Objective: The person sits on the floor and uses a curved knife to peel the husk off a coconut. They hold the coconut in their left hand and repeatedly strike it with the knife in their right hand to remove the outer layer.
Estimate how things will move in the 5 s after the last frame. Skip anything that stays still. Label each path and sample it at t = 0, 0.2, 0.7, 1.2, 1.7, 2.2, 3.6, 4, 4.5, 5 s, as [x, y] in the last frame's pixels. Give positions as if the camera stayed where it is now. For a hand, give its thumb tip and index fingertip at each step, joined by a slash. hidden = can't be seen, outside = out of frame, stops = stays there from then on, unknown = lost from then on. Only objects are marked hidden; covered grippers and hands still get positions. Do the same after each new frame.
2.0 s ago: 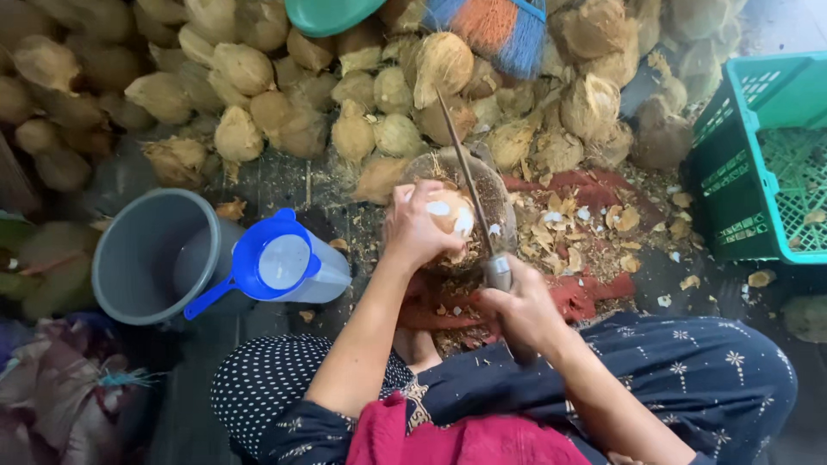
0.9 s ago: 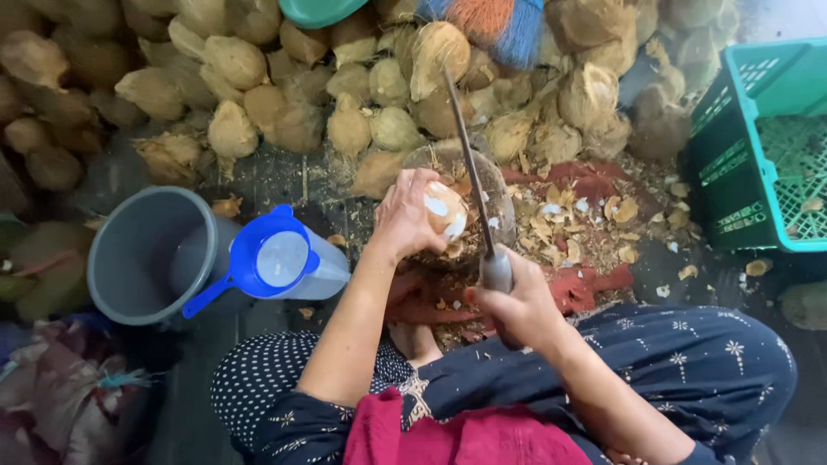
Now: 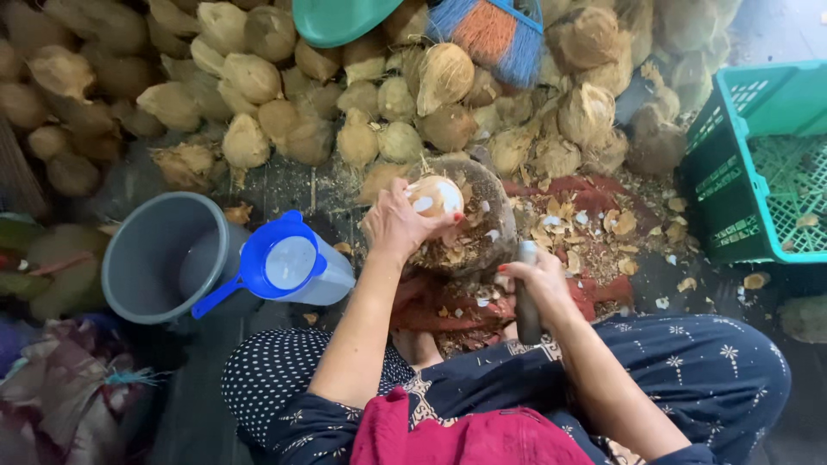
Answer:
peeled tan and white coconut: [434, 204] [437, 210] [327, 187] [444, 210] [467, 201] [471, 196] [435, 205] [448, 201] [443, 212] [447, 211]
curved knife: [521, 226] [521, 231] [425, 265] [486, 240] [488, 216] [469, 210] [485, 224] [463, 213] [484, 237] [491, 243]
left hand: [460, 224]/[412, 181] [452, 259]/[448, 183] [319, 181]/[313, 180] [469, 233]/[426, 181] [479, 235]/[463, 170] [491, 220]/[460, 169] [457, 240]/[415, 177] [462, 239]/[434, 182] [464, 250]/[429, 182] [465, 247]/[434, 176]
right hand: [498, 273]/[508, 271] [500, 282]/[511, 279] [432, 315]/[433, 313] [480, 301]/[487, 292] [487, 283]/[501, 269] [483, 279]/[498, 261] [479, 273]/[481, 270] [474, 281]/[489, 259] [477, 282]/[484, 274] [483, 295]/[489, 289]

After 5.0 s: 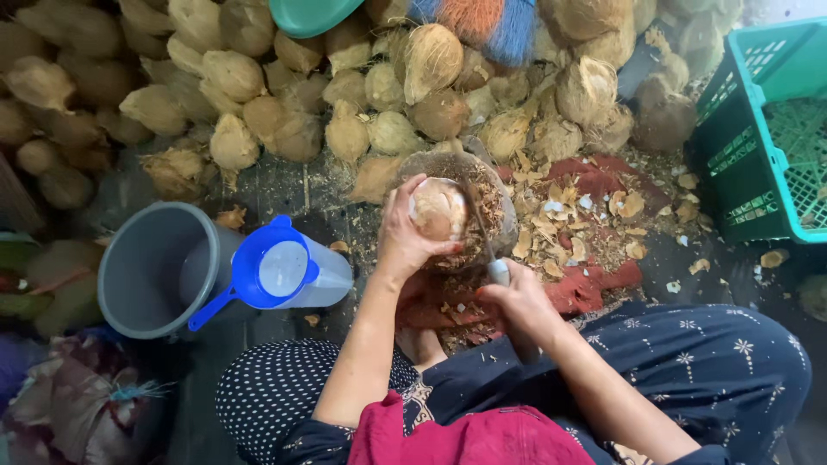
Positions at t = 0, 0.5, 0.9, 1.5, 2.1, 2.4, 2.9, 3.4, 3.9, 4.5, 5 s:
peeled tan and white coconut: [435, 211] [449, 203] [453, 208] [451, 219] [446, 208] [450, 209] [449, 212] [432, 208] stops
curved knife: [486, 239] [454, 219] [461, 214] [502, 212] [490, 234] [462, 218] [486, 210] [493, 224] [477, 230] [476, 208] [476, 201]
left hand: [457, 247]/[420, 174] [470, 247]/[427, 178] [458, 244]/[435, 178] [457, 249]/[442, 184] [468, 248]/[441, 187] [464, 238]/[441, 188] [464, 242]/[440, 192] [456, 242]/[409, 177] [465, 248]/[420, 170] [461, 239]/[415, 172] [466, 235]/[411, 181]
right hand: [479, 295]/[486, 288] [473, 295]/[486, 278] [477, 289]/[489, 275] [498, 284]/[507, 271] [484, 300]/[488, 288] [479, 292]/[487, 277] [492, 286]/[497, 273] [486, 283]/[491, 281] [479, 287]/[484, 273] [477, 282]/[488, 268] [477, 278]/[490, 259]

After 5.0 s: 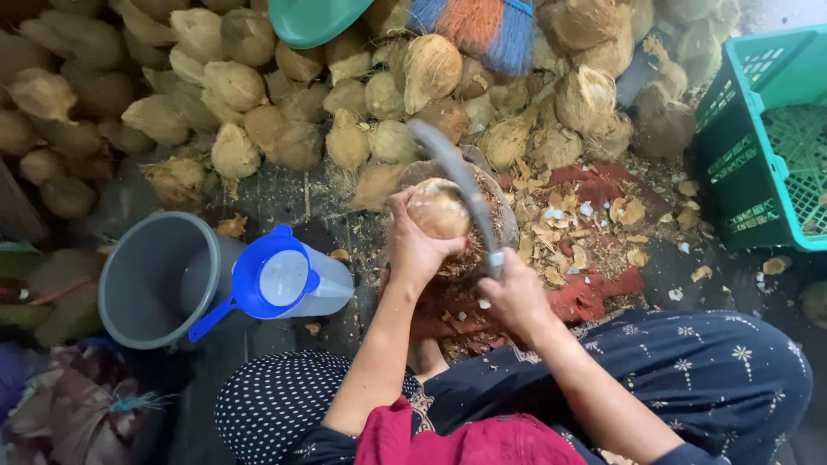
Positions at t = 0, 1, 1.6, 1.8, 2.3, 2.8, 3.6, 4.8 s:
curved knife: [477, 209] [458, 222] [490, 219] [464, 220] [468, 221] [467, 228] [488, 230] [487, 224]
left hand: [468, 243]/[412, 189] [462, 246]/[414, 198] [467, 251]/[414, 190] [468, 250]/[418, 189] [468, 253]/[418, 189] [462, 258]/[422, 186] [458, 258]/[426, 190] [462, 250]/[449, 191]
right hand: [478, 286]/[491, 267] [477, 306]/[483, 281] [478, 290]/[485, 274] [470, 302]/[473, 281] [480, 301]/[484, 287] [475, 295]/[482, 285] [478, 295]/[479, 283] [479, 295]/[484, 288]

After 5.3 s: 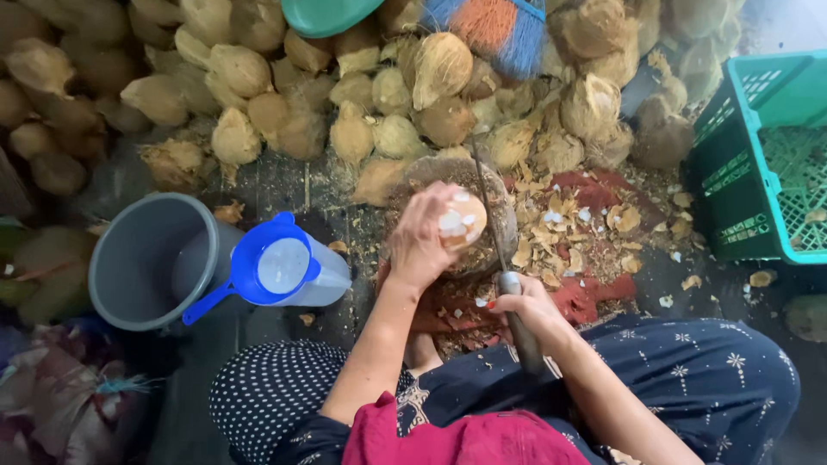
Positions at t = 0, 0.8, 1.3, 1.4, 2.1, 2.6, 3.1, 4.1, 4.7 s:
curved knife: [495, 239] [478, 225] [455, 230] [477, 224] [502, 227] [489, 230] [453, 222] [498, 217] [505, 222]
left hand: [467, 244]/[453, 197] [464, 255]/[438, 189] [467, 256]/[450, 223] [456, 255]/[444, 196] [471, 252]/[447, 198] [470, 251]/[442, 186] [483, 255]/[441, 185] [472, 246]/[450, 182] [472, 249]/[448, 187]
right hand: [488, 307]/[495, 301] [490, 312]/[496, 296] [476, 310]/[489, 294] [478, 311]/[481, 301] [489, 298]/[496, 288] [491, 313]/[493, 300] [475, 306]/[481, 281] [490, 301]/[491, 281] [498, 299]/[501, 286]

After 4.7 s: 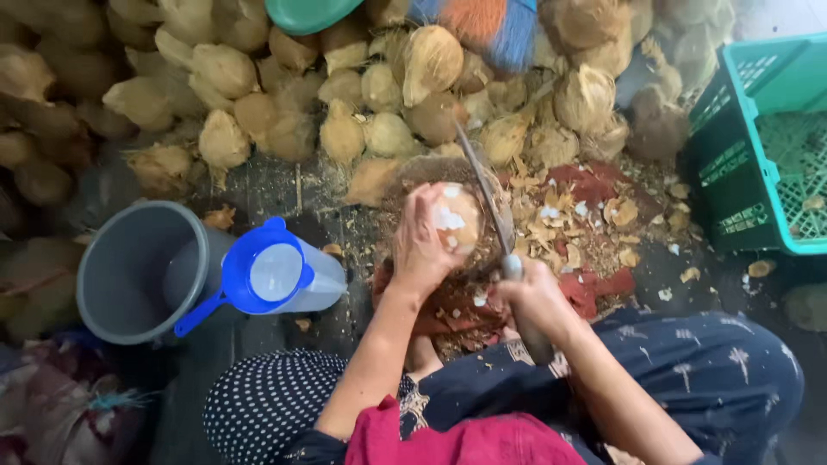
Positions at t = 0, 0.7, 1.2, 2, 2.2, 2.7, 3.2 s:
peeled tan and white coconut: [451, 218] [454, 220] [449, 216] [449, 222] [405, 206] [477, 236] [526, 237]
curved knife: [498, 222] [491, 220] [474, 226] [496, 227] [470, 196] [461, 224] [461, 224]
left hand: [466, 251]/[438, 188] [460, 250]/[444, 187] [473, 252]/[427, 183] [475, 255]/[436, 185] [416, 207]/[375, 181] [413, 200]/[478, 198] [455, 208]/[544, 242]
right hand: [493, 301]/[496, 287] [493, 295]/[496, 283] [475, 310]/[478, 294] [485, 296]/[492, 286] [471, 261]/[491, 244] [528, 281]/[532, 213] [589, 274]/[576, 214]

